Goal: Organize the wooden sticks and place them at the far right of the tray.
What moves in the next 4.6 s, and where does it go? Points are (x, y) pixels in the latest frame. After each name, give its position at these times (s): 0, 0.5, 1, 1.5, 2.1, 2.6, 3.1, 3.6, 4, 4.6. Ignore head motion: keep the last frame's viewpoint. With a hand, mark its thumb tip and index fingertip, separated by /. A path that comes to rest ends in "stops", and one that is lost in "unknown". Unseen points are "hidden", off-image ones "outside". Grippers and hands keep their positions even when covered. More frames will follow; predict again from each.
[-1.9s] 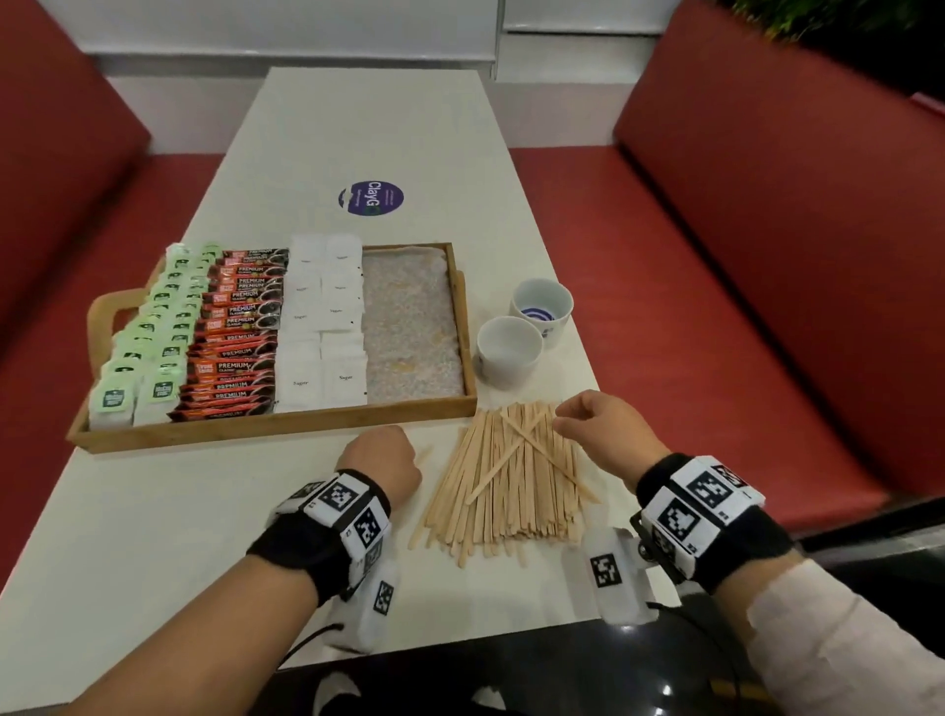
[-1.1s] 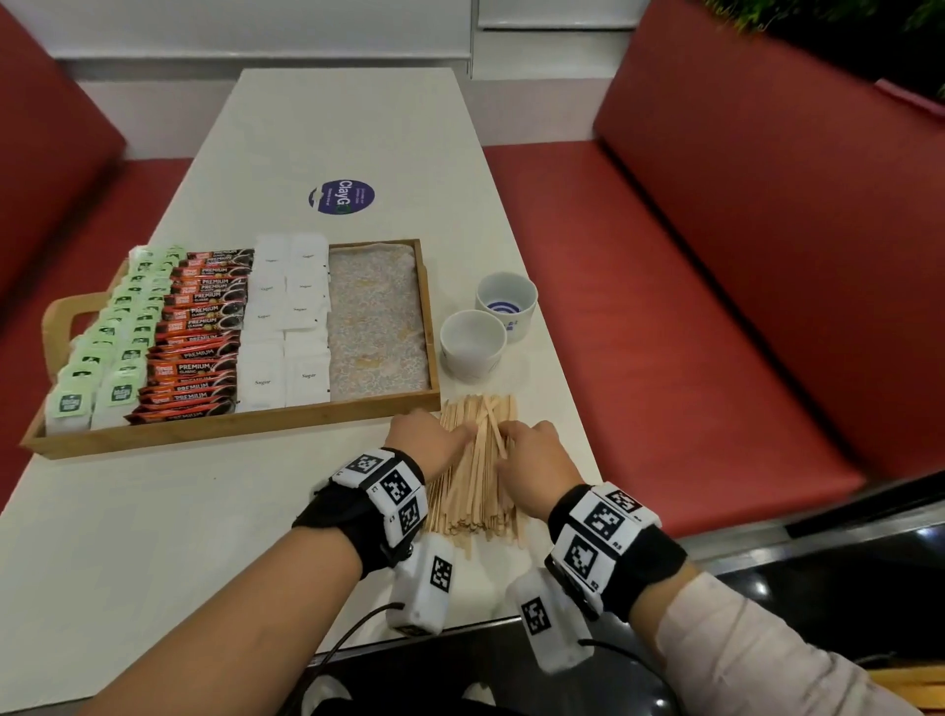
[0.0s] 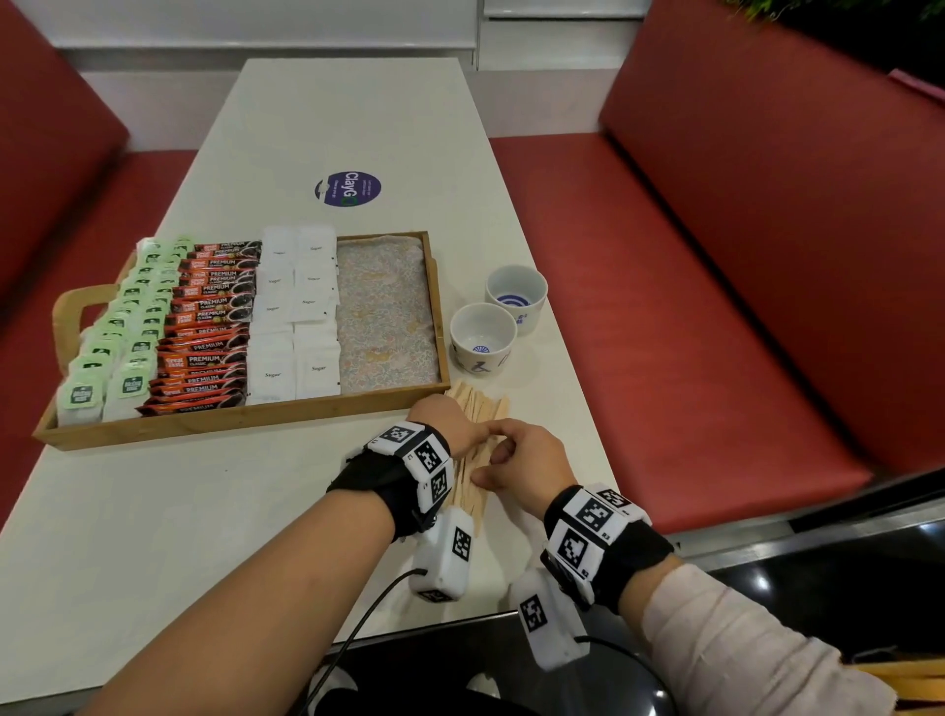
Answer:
bundle of wooden sticks: (467, 452) (454, 448) (446, 446) (423, 430) (380, 415) (369, 416) (350, 414) (348, 416) (356, 445) (360, 478)
left hand: (493, 426)/(453, 441) (469, 423)/(447, 430) (464, 425)/(441, 430) (451, 410)/(441, 419) (391, 381)/(393, 373) (384, 385)/(384, 370) (373, 390)/(372, 370) (377, 416)/(359, 400) (379, 423)/(373, 379) (387, 426)/(387, 391)
right hand: (475, 481)/(472, 435) (480, 463)/(479, 443) (475, 462)/(476, 441) (480, 453)/(484, 438) (495, 441)/(502, 434) (479, 392)/(489, 434) (393, 366)/(393, 388) (376, 391)/(373, 410) (301, 400)/(316, 335) (297, 422)/(319, 352)

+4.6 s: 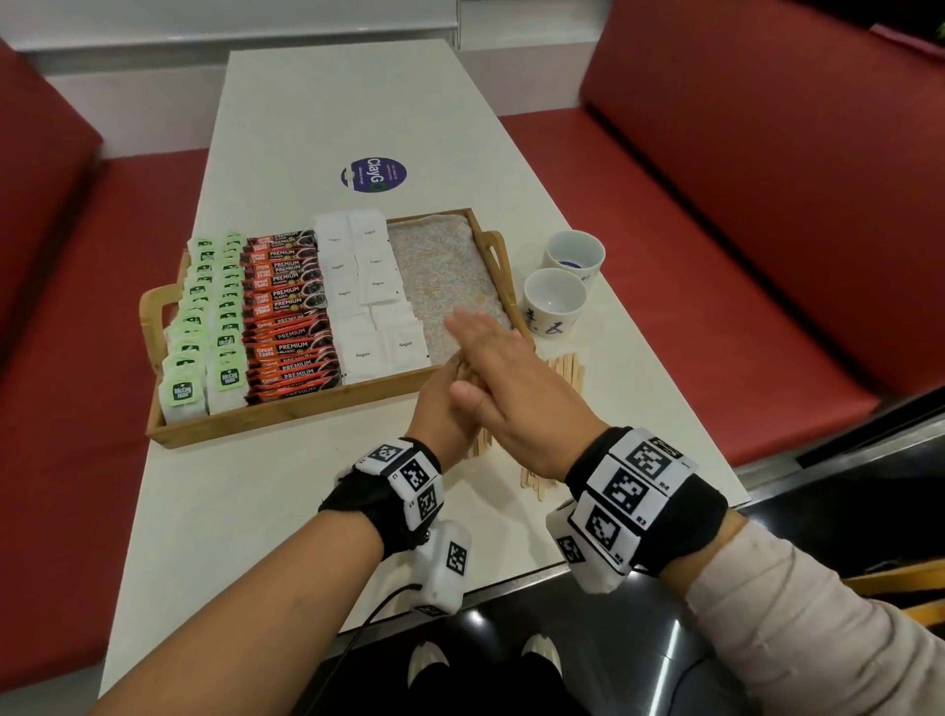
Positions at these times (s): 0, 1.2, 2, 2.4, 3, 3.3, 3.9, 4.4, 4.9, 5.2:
bundle of wooden sticks: (478, 437) (431, 242) (429, 266) (429, 271) (428, 279) (425, 287) (428, 284) (426, 281) stops
left hand: (501, 384)/(491, 354) (458, 232)/(454, 228) (427, 235)/(443, 231) (413, 270)/(445, 254) (413, 269)/(449, 264) (407, 271)/(450, 265) (430, 236)/(440, 231) (412, 232)/(427, 239) (416, 235)/(450, 232) (447, 227)/(473, 226)
right hand: (453, 379)/(448, 317) (416, 308)/(430, 276) (430, 292)/(441, 289) (425, 297)/(448, 283) (417, 297)/(444, 286) (438, 278)/(446, 274) (436, 281)/(455, 265) (428, 318)/(451, 274) (432, 284)/(457, 270) (469, 252)/(485, 247)

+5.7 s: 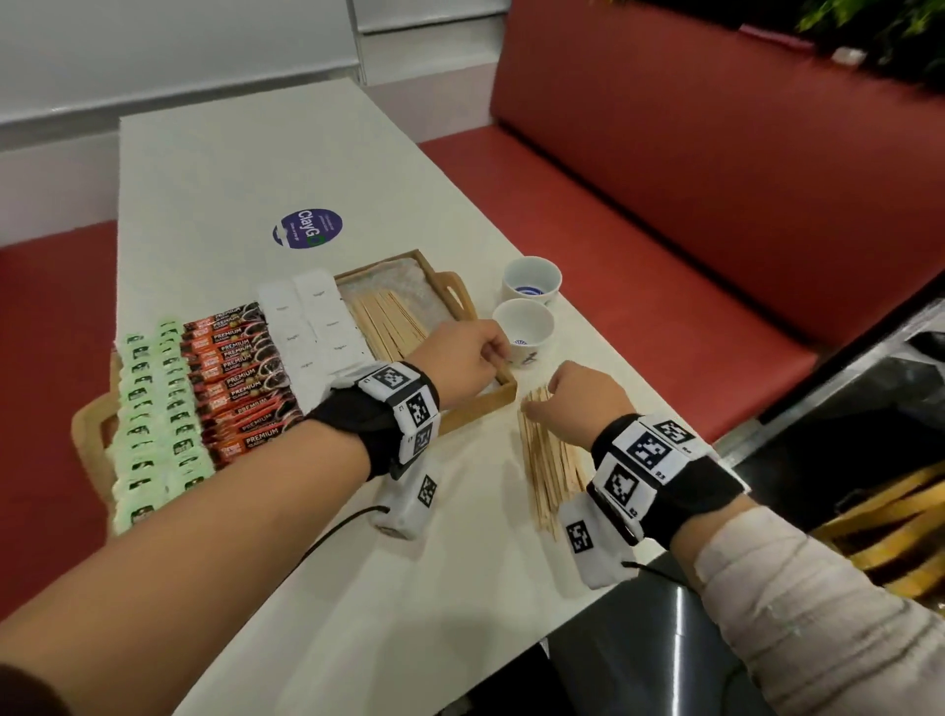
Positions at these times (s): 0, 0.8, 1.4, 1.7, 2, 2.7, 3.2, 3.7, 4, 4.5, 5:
bundle of wooden sticks: (552, 461) (548, 426) (545, 434) (555, 415) (513, 392) (496, 389) (485, 388) (434, 313) (422, 280) (416, 304) (413, 309)
left hand: (482, 363)/(507, 356) (522, 451)/(536, 434) (522, 451)/(529, 444) (553, 420)/(526, 428) (563, 380)/(557, 381) unknown
right hand: (528, 401)/(551, 395) (566, 445)/(574, 429) (565, 455)/(571, 445) (568, 445)/(577, 434) (497, 425)/(492, 376) (503, 435)/(476, 363) (516, 391)/(524, 334) (436, 364)/(448, 318) (430, 328)/(433, 282) (431, 307)/(432, 305) (424, 306)/(434, 302)

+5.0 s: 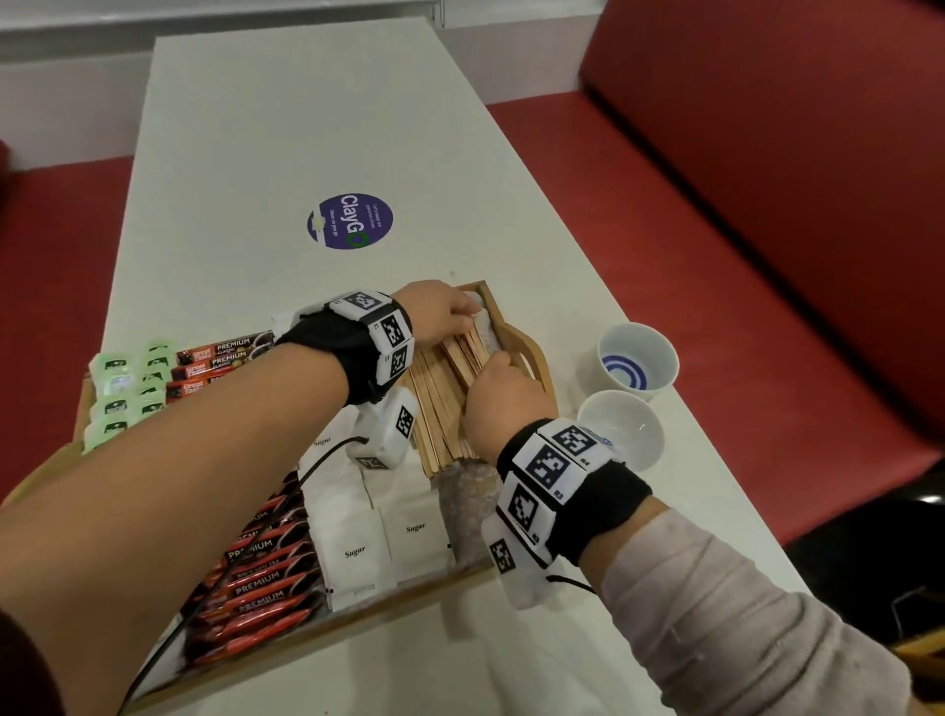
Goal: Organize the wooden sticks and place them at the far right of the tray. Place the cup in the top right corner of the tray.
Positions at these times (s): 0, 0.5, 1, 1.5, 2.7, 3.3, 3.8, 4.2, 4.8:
bundle of wooden sticks: (470, 372) (470, 379) (469, 383) (441, 298) stops
wooden tray with sachets: (303, 472) (303, 472) (303, 472) (303, 472) (303, 472) (303, 472) (314, 460) (311, 404) (302, 369)
left hand: (470, 319)/(476, 303) (449, 316)/(470, 306) (450, 317)/(473, 308) (435, 299)/(448, 279) (279, 417)/(321, 367) (19, 482)/(7, 458) (8, 497)/(27, 470) (36, 438)/(36, 397) (48, 399)/(47, 359)
right hand: (486, 379)/(498, 367) (478, 402)/(500, 372) (465, 427)/(481, 373) (508, 370)/(497, 353) (472, 457)/(465, 429) (526, 360)/(527, 343) (531, 356)/(525, 369) (513, 306)/(510, 321) (496, 272)/(491, 280)

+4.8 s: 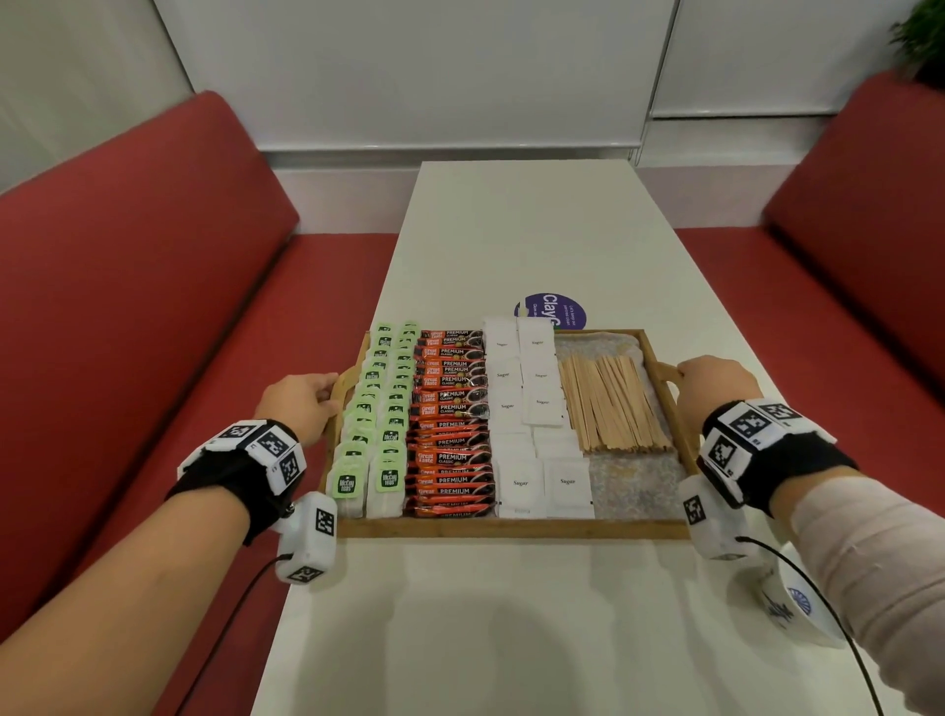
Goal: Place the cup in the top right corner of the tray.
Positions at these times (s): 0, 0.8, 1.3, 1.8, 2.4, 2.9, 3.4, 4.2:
white cup with blue rings: (873, 525) (873, 525) (873, 525) (873, 525) (827, 494) (740, 406) (709, 371) (702, 364)
white cup with blue flower motif: (802, 596) (802, 596) (802, 596) (802, 596) (816, 574) (777, 492) (750, 453) (749, 447)
left hand: (331, 405)/(335, 376) (344, 390)/(357, 412) (379, 363)/(376, 336) (745, 560)/(725, 470) (864, 630)/(787, 495) (809, 517)/(745, 429) (779, 480)/(724, 416) (778, 482)/(723, 412)
right hand: (696, 391)/(686, 395) (683, 429)/(682, 425) (709, 405)/(712, 397) (941, 543)/(909, 476) (803, 537)/(815, 446) (739, 445)/(745, 363) (711, 404)/(723, 323) (707, 399)/(720, 320)

